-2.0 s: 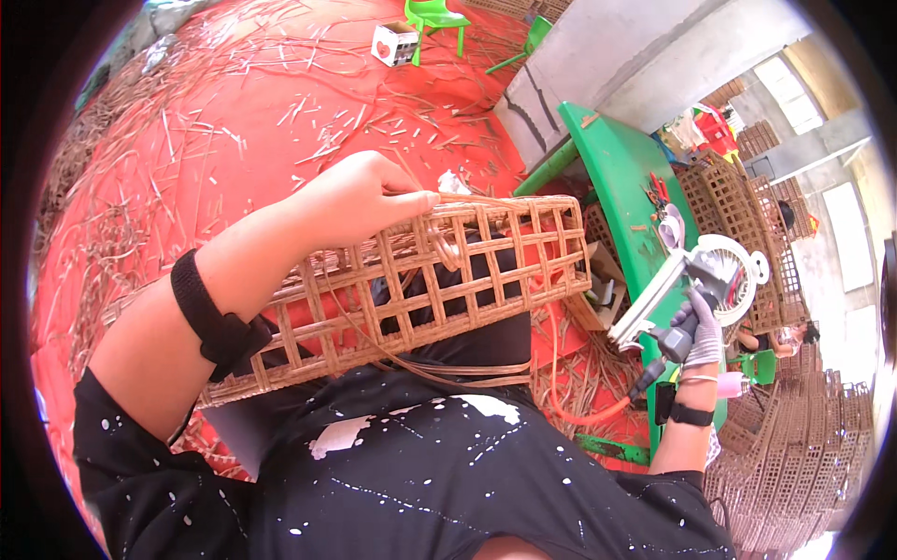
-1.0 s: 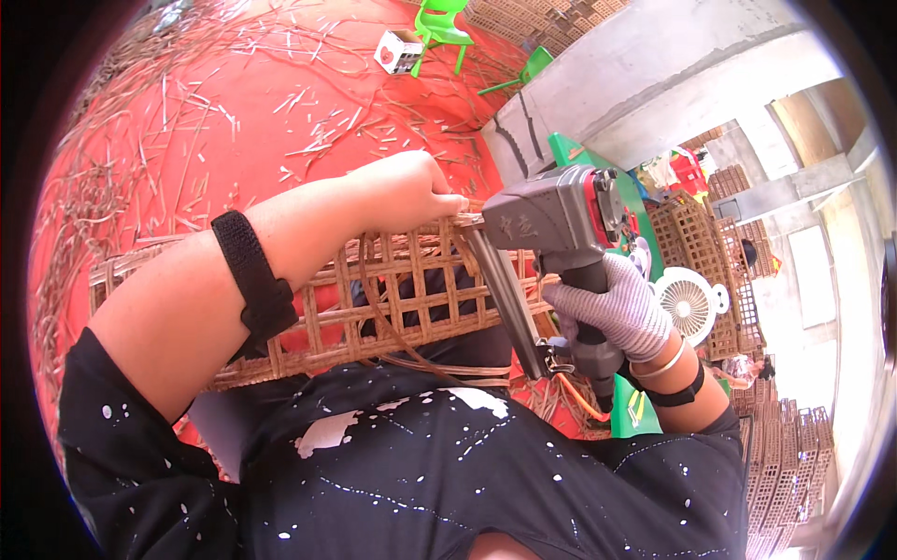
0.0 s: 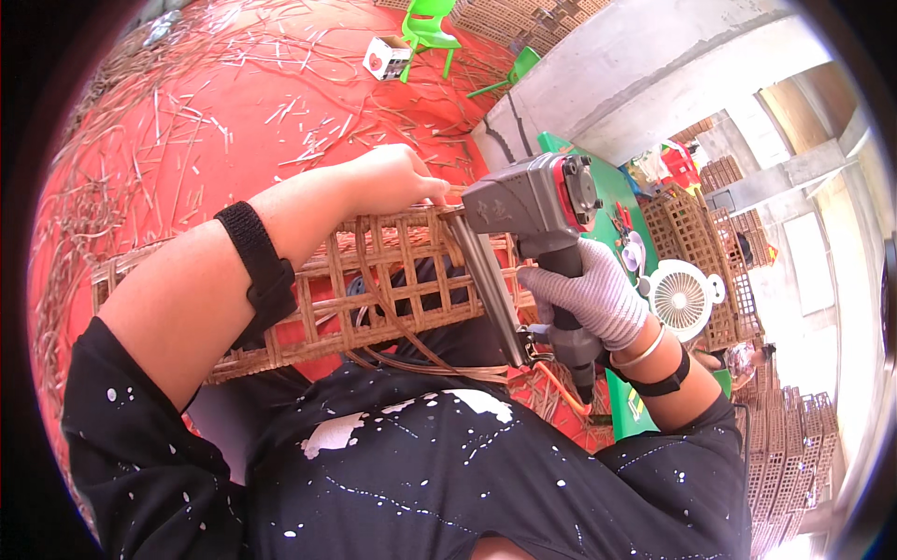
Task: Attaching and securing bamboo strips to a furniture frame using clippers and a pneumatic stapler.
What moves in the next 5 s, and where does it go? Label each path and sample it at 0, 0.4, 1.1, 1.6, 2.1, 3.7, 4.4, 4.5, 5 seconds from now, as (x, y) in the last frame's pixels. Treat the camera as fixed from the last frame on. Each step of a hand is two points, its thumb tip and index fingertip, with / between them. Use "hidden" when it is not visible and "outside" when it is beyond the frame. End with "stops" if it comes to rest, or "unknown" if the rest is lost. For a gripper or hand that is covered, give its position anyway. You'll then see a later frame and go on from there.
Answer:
woven wicker furniture frame: (362, 284) (361, 283) (295, 285) (295, 285) (295, 285) (258, 296) (240, 301) (239, 301) (234, 304)
gray pneumatic stapler: (533, 231) (532, 230) (575, 271) (542, 259) (484, 224) (357, 174) (287, 193) (291, 190) (277, 202)
long bamboo strip: (381, 305) (378, 304) (394, 364) stops
long bamboo strip: hidden hidden (286, 360) (231, 424) (264, 453) (316, 398) (311, 378) (309, 379) (307, 388)
left hand: (445, 190)/(434, 204) (442, 188)/(435, 203) (239, 377)/(246, 361) (245, 436)/(257, 434) (242, 370)/(264, 362) (258, 292)/(277, 287) (241, 305)/(263, 272) (232, 311)/(255, 275) (235, 293)/(260, 265)
right hand: (524, 277)/(523, 267) (522, 273)/(523, 271) (565, 303)/(559, 290) (542, 298)/(536, 289) (503, 276)/(498, 270) (400, 234)/(396, 237) (315, 252)/(325, 253) (319, 247)/(328, 249) (302, 245)/(304, 251)

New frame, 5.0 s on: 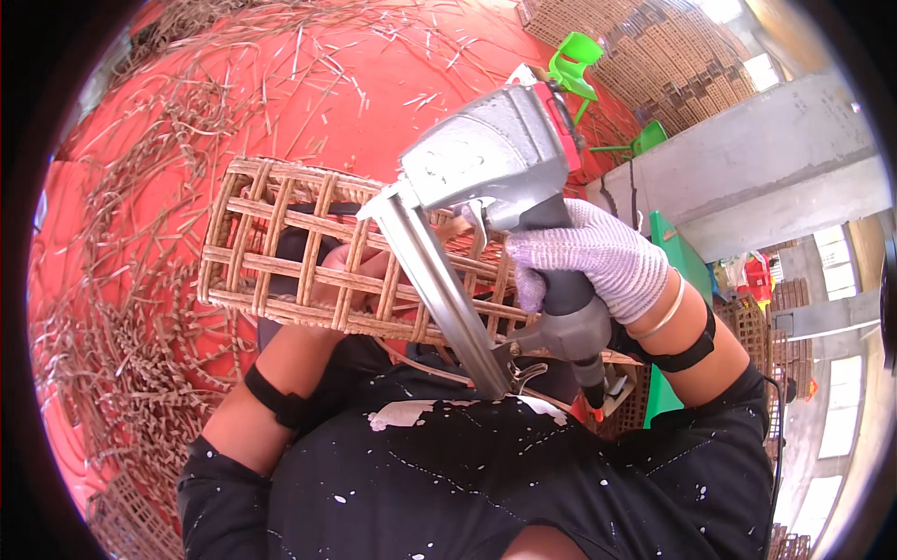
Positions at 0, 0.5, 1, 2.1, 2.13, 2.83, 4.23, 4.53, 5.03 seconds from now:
woven wicker furniture frame: (371, 259) (377, 258) (368, 259) (435, 305) (435, 305) (447, 275) (423, 271) (433, 270) (431, 275)
gray pneumatic stapler: (498, 196) (525, 200) (517, 208) (603, 204) (603, 204) (581, 229) (572, 207) (575, 228) (565, 241)
long bamboo strip: (413, 364) (406, 381) (431, 366) (480, 248) (486, 237) (434, 268) (451, 257) (448, 251) (449, 245)
left hand: (380, 250)/(411, 236) (406, 275)/(424, 266) (421, 270)/(442, 250) (461, 269)/(473, 257) (459, 267)/(466, 259) (440, 265)/(430, 285) (446, 245)/(416, 244) (439, 237)/(415, 230) (443, 241)/(420, 237)
right hand: (514, 243)/(499, 247) (542, 240)/(529, 250) (534, 264)/(540, 282) (611, 301)/(568, 262) (612, 295)/(572, 263) (589, 298)/(581, 281) (559, 237)/(566, 253) (564, 271)/(567, 285) (544, 283)/(549, 297)

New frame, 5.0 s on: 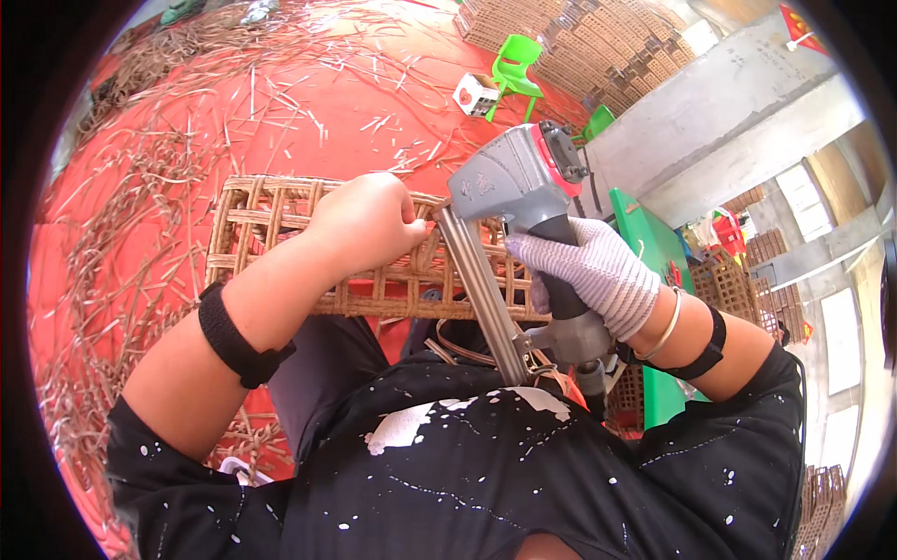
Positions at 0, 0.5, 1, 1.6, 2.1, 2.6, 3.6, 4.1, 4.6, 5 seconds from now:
woven wicker furniture frame: (413, 262) (418, 257) (417, 254) (420, 244) (423, 239) (429, 246) (481, 274) (494, 276) (519, 284) (473, 278)
gray pneumatic stapler: (521, 207) (526, 207) (523, 205) (524, 187) (501, 177) (592, 205) (656, 366) (658, 367) (648, 357) (662, 369)
long bamboo strip: (425, 241) (420, 243) (420, 244) (435, 230) (434, 224) (428, 231) (544, 358) stops
left hand: (419, 232)/(399, 234) (415, 228)/(399, 212) (417, 224)/(419, 191) (422, 214)/(424, 181) (425, 212)/(422, 179) (417, 211)/(418, 179) (411, 276)/(431, 255) (408, 281)/(427, 264) (369, 271)/(389, 253) (385, 334)/(401, 308)
right hand: (510, 244)/(518, 260) (512, 242)/(517, 256) (510, 241)/(515, 255) (507, 222)/(520, 232) (494, 223)/(516, 236) (589, 241)/(586, 249) (665, 361)/(658, 368) (669, 364)/(663, 372) (669, 353)/(658, 356) (674, 370)/(669, 385)

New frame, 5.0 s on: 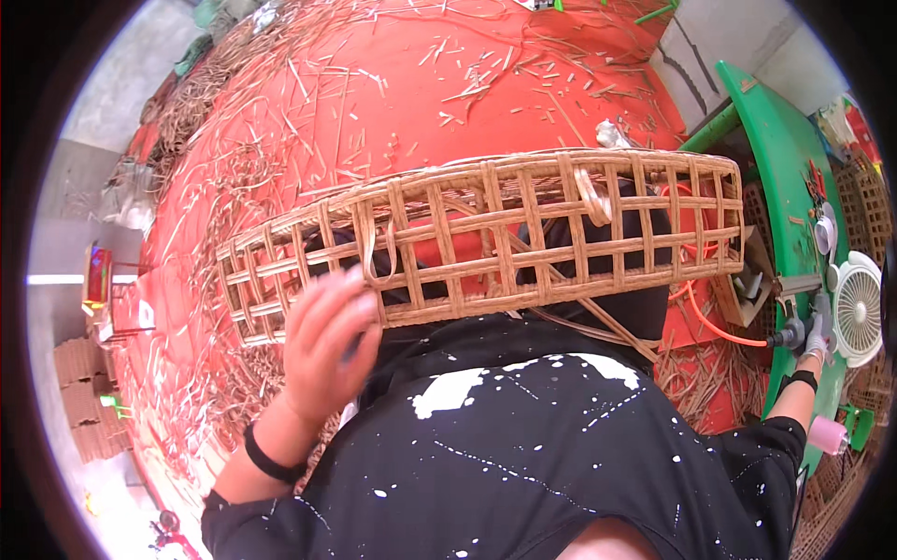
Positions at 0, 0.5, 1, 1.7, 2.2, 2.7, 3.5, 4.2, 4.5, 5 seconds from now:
woven wicker furniture frame: (484, 238) (492, 242) (493, 211) (460, 117) (458, 125) (467, 124) (448, 93) (439, 136) (451, 167) (458, 188)
long bamboo strip: (575, 326) (575, 326) (554, 308) (543, 231) (504, 259) (547, 245) (519, 204) (495, 141) (518, 238) (533, 272)
long bamboo strip: (614, 325) (614, 325) (366, 214) (468, 218) (443, 214) (456, 207) (469, 192) (454, 220) (469, 284) (475, 289)
left hand: (377, 328)/(376, 306) (419, 280)/(418, 262) (403, 196)/(405, 180) (397, 169)/(387, 172) (375, 115)/(382, 116) (373, 115)/(378, 113) (393, 69)/(413, 83) (407, 149)/(425, 163) (436, 229)/(451, 244) (437, 253)/(454, 255)
right hand: (816, 314)/(809, 331) (685, 303)/(682, 299) (574, 228)/(594, 185) (518, 87)/(521, 63) (557, 108)/(553, 95) (536, 133)/(541, 119) (507, 69)/(501, 96) (490, 140)/(492, 155) (492, 192)/(491, 203) (512, 225)/(510, 237)

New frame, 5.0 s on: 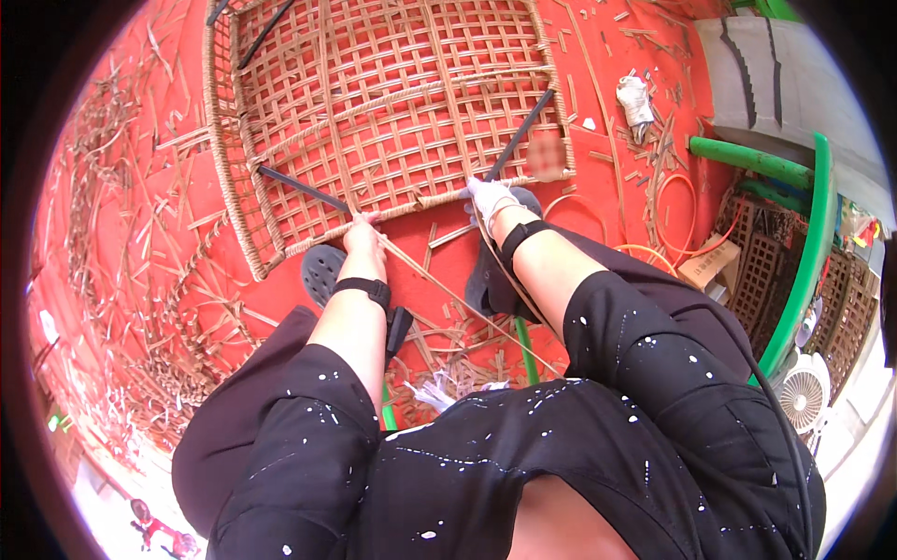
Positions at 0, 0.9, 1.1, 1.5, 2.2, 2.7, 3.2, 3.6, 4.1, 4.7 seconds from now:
woven wicker furniture frame: (392, 112) (372, 43) (364, 183) outside outside outside (572, 535) (572, 480) (562, 461) outside
long bamboo strip: (488, 238) (517, 259) (627, 393) (667, 534) outside (675, 509) (721, 545) (747, 520) outside (693, 517)
long bamboo strip: (413, 266) (388, 320) (380, 460) outside outside outside outside (491, 551) (473, 552) outside
left hand: (358, 211)/(382, 213) (226, 126)/(262, 122) (74, 224)/(121, 204) unknown
right hand: (470, 179)/(463, 194) (535, 69)/(500, 96) (784, 197)/(708, 217) (767, 529)/(717, 534) unknown

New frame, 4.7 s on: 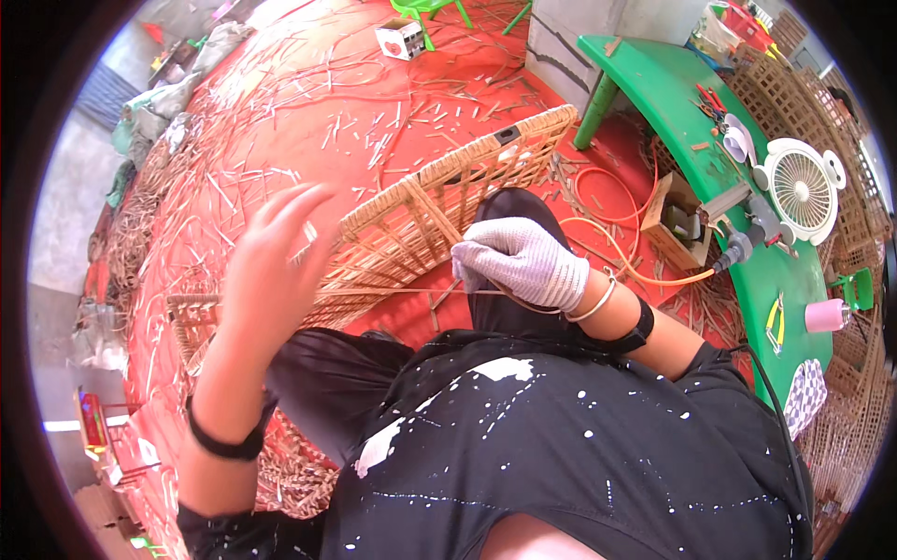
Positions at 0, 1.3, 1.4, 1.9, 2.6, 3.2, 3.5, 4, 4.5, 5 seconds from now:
woven wicker furniture frame: (378, 245) (390, 232) stops
long bamboo strip: (455, 238) (589, 120) (488, 79) (370, 136) (417, 124) (422, 131) (420, 170) (402, 166) (385, 173) (388, 189)
left hand: (326, 225)/(321, 192) (387, 182)/(370, 153) (380, 194)/(363, 156) (420, 191)/(441, 191) (202, 89)/(235, 75) (236, 90)/(258, 79) (412, 214)/(431, 194) (303, 140)/(331, 150) (379, 178)/(399, 198) (419, 217)/(426, 217)
right hand: (461, 249)/(468, 276) (621, 170)/(591, 200) (519, 122)/(491, 173) (412, 162)/(387, 186) (511, 188)/(496, 224) (517, 204)/(499, 226) (477, 216)/(468, 232) (486, 227)/(476, 241) (469, 224)/(459, 235) (447, 236)/(437, 253)

